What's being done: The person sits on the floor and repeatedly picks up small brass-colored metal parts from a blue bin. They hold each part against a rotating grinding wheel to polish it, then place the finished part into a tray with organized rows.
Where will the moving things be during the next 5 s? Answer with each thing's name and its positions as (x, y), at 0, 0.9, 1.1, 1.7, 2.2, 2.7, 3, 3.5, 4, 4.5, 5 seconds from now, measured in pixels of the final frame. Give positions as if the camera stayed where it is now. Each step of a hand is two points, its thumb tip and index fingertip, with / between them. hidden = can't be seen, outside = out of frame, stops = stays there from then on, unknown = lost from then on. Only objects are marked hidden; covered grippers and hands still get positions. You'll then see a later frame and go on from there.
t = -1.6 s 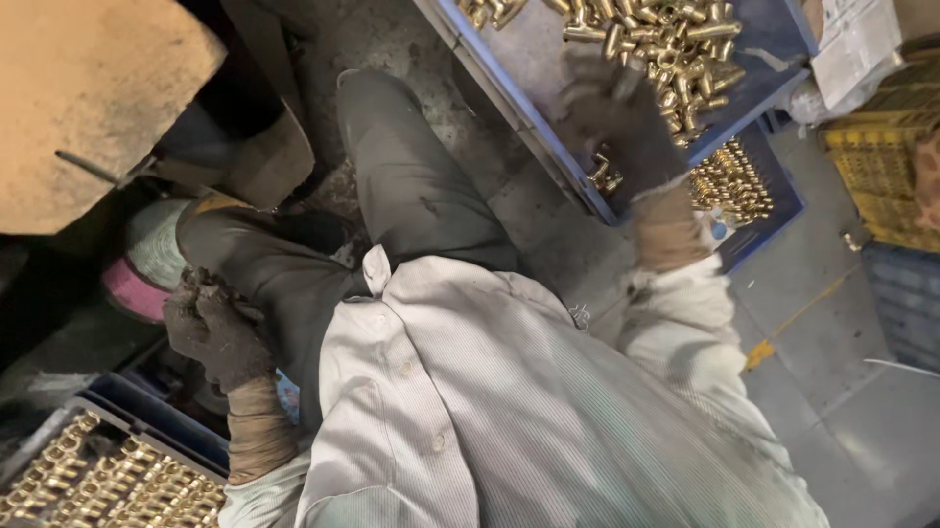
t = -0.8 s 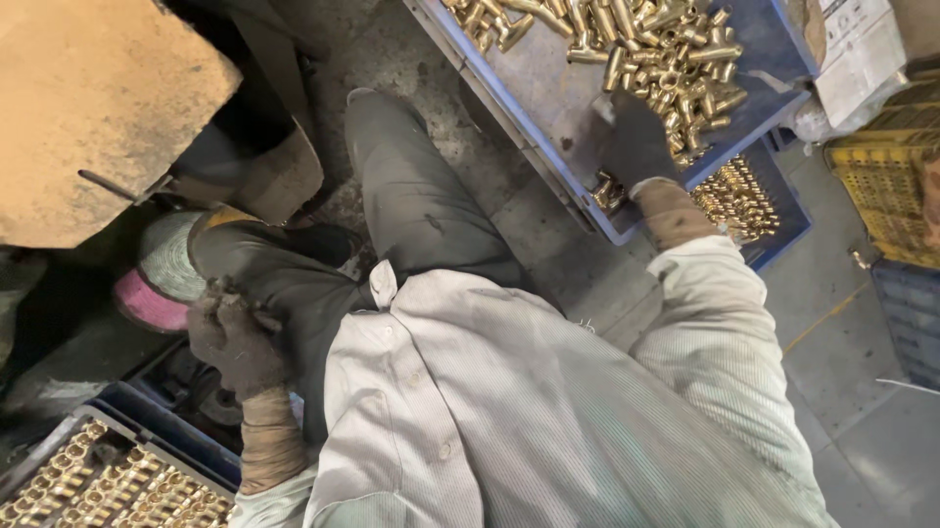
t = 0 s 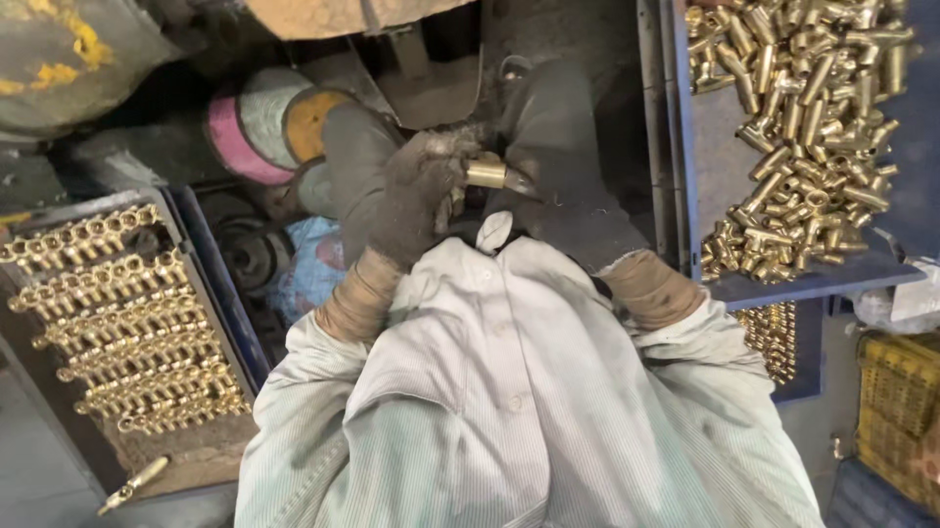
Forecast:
brass T-shaped fitting: (486, 173) (423, 194) (414, 180) (407, 121) (430, 94) (421, 112) (414, 124) (401, 149) (405, 139) (409, 113) (417, 110)
steel holding rod: (520, 182) (472, 198) (465, 180) (452, 110) (472, 78) (485, 82) (475, 98) (449, 138) (460, 128) (442, 99) (443, 97)
reddish polishing compound block: hidden outside outside (591, 69) (427, 119) (425, 113) (448, 108) outside outside stops
left hand: (456, 172)/(460, 156) (395, 173)/(418, 174) (394, 166)/(415, 166) (382, 142)/(381, 122) (403, 109)/(407, 98) (408, 113)/(412, 106) (415, 114)/(405, 99) (380, 162)/(376, 141) (378, 155)/(376, 132) (375, 91)/(364, 64) (378, 95)/(376, 79)
right hand: (497, 191)/(498, 157) (634, 30)/outside outside (607, 64)/(589, 34) (429, 116)/(418, 104) (425, 107)/(414, 96) (463, 97)/(446, 80) outside (533, 81)/(530, 60) (461, 89)/(457, 84) (463, 94)/(458, 89)

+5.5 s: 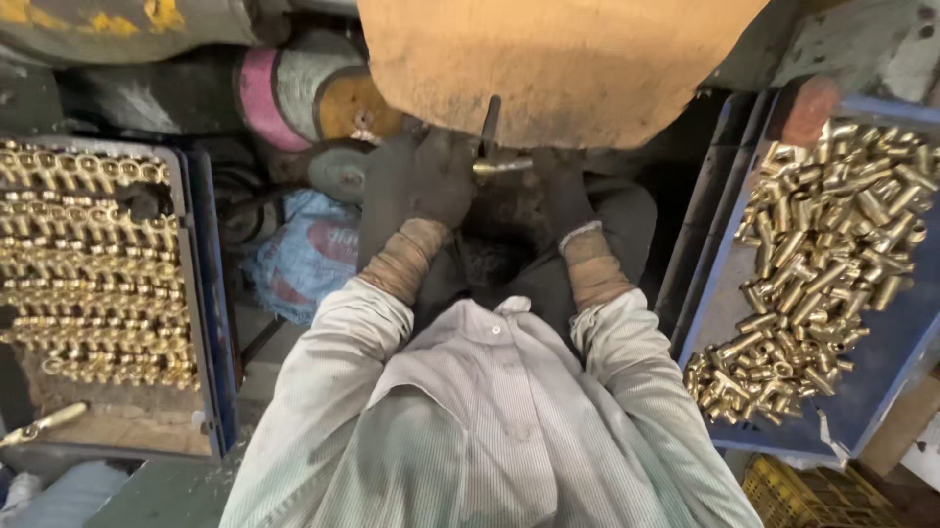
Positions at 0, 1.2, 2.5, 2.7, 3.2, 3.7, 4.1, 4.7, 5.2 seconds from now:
brass T-shaped fitting: (486, 167) (489, 159) (493, 149) (492, 157) (491, 157) (507, 138) (522, 188) (577, 207) (538, 160)
steel holding rod: (517, 164) (525, 151) (528, 148) (528, 153) (526, 150) (536, 132) (547, 223) (584, 251) (578, 189)
left hand: (469, 141)/(471, 134) (465, 152)/(468, 135) (470, 138)/(472, 126) (472, 139)/(474, 125) (470, 146)/(475, 128) (486, 119)/(490, 106) (484, 153)/(498, 137) (428, 186)/(417, 157) (526, 107)/(533, 122)
right hand: (539, 153)/(538, 156) (540, 170)/(541, 149) (547, 137)/(543, 136) (550, 132)/(546, 136) (550, 142)/(547, 136) (548, 135)/(552, 118) (551, 248)/(528, 225) (549, 259)/(529, 239) (563, 209)/(580, 192)

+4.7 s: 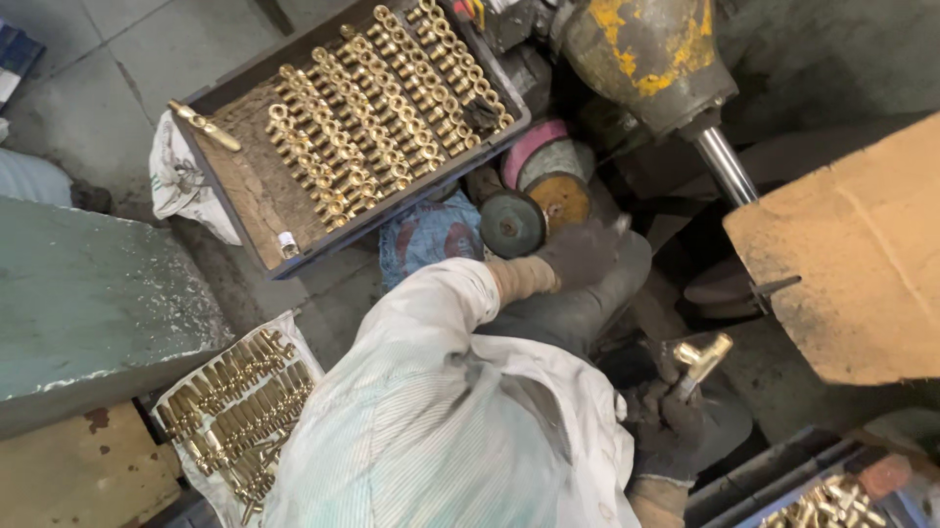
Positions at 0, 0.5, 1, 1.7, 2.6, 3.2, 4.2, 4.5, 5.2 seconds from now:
brass T-shaped fitting: (708, 356) (680, 312) (637, 333) (645, 320) (635, 313) (645, 319) (688, 312) (679, 312) (684, 306)
steel holding rod: (686, 389) (690, 352) (651, 379) (638, 363) (632, 357) (637, 363) (696, 341) (694, 344) (701, 326)
reddish polishing compound block: (883, 475) (883, 475) (883, 475) (864, 445) (671, 309) (923, 455) (925, 442) stops
left hand: (612, 260)/(621, 239) (693, 277)/(687, 289) (649, 309)/(649, 316) (665, 301)/(658, 303) (652, 271)/(659, 276) (663, 279)/(663, 289) (693, 279)/(687, 286) (683, 281)/(679, 296) (678, 289)/(684, 286)
right hand: (656, 373)/(648, 350) (680, 353)/(699, 353) (681, 395)/(701, 373) (836, 440)/(874, 438) (671, 307)/(670, 302) (887, 429)/outside (700, 348)/(712, 340) (696, 345)/(704, 343) (704, 331)/(709, 312)

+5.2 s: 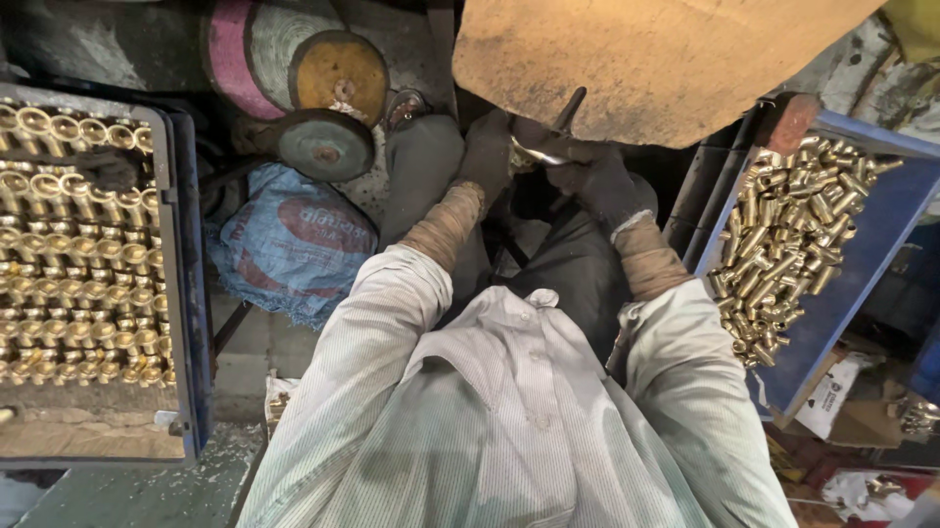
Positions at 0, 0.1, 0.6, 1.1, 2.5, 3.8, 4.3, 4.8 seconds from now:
left hand: (508, 128)/(512, 117) (507, 137)/(511, 114) (507, 132)/(512, 115) (507, 146)/(509, 115) (516, 129)/(513, 113) (509, 103)/(519, 121) (517, 109)/(523, 113) (498, 113)/(497, 104)
right hand: (550, 177)/(543, 151) (551, 174)/(543, 156) (563, 157)/(548, 161) (561, 172)/(555, 176) (582, 198)/(556, 173) (560, 172)/(553, 153) (565, 172)/(559, 156) (545, 176)/(550, 149)

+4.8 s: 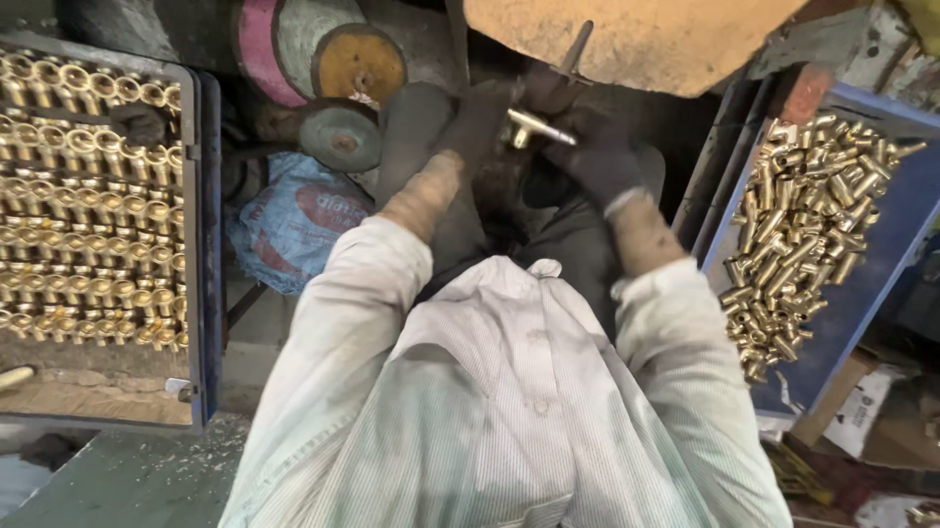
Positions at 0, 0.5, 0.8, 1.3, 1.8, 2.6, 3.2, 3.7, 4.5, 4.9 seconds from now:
brass T-shaped fitting: (523, 125) (495, 136) (490, 137) (490, 141) (495, 143) (481, 153) (494, 133) (495, 141) (491, 140) (499, 141)
steel holding rod: (557, 135) (533, 139) (523, 139) (519, 141) (526, 136) (527, 131) (528, 127) (527, 134) (531, 137) (533, 139)
left hand: (505, 97)/(505, 90) (479, 115)/(486, 116) (477, 122)/(472, 120) (474, 117)/(472, 118) (480, 108)/(479, 116) (466, 126)/(471, 114) (470, 123)/(468, 102) (471, 122)/(471, 119) (483, 94)/(481, 90) (480, 121)/(483, 116)
right hand: (550, 151)/(554, 126) (548, 139)/(541, 129) (533, 138)/(528, 132) (537, 136)/(536, 132) (541, 124)/(537, 132) (511, 165)/(512, 152) (534, 139)/(542, 114) (546, 126)/(544, 122) (507, 153)/(515, 148) (535, 153)/(540, 142)

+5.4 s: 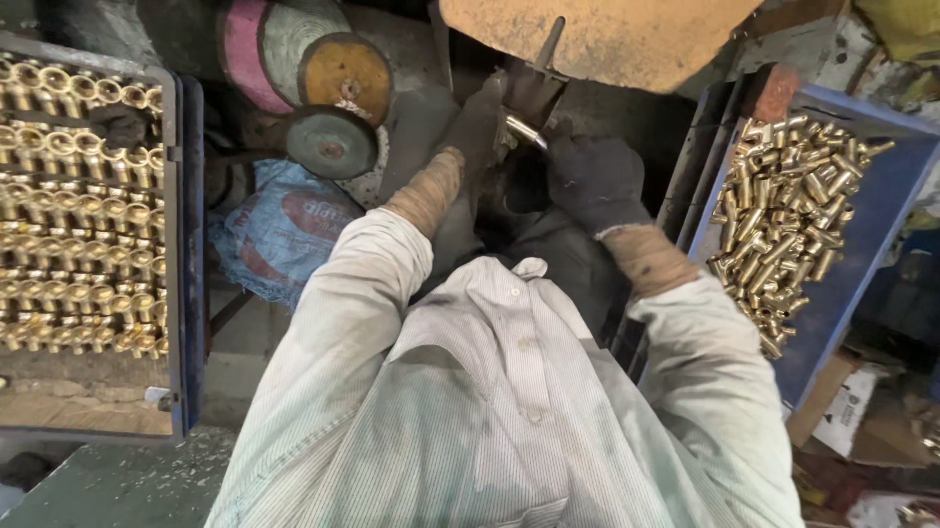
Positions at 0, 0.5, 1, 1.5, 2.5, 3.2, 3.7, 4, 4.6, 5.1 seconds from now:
brass T-shaped fitting: (519, 128) (523, 118) (521, 130) (511, 135) (530, 223) (510, 149) (498, 124) (500, 127) (502, 139) (507, 134)
steel holding rod: (540, 144) (551, 134) (548, 133) (538, 136) (519, 280) (539, 192) (529, 141) (528, 139) (525, 142) (552, 151)
left hand: (495, 75)/(512, 102) (500, 74)/(516, 98) (501, 73)/(511, 99) (494, 79)/(511, 106) (565, 171)/(570, 176) (519, 106)/(517, 112) (476, 93)/(483, 93) (484, 101)/(490, 96) (491, 129)/(491, 101) (487, 102)/(488, 105)
right hand: (552, 161)/(559, 123) (558, 147)/(556, 130) (553, 155)/(552, 154) (560, 166)/(542, 157) (494, 317)/(498, 277) (524, 207)/(543, 173) (519, 154)/(522, 135) (525, 152)/(520, 131) (549, 142)/(535, 147) (544, 156)/(543, 137)

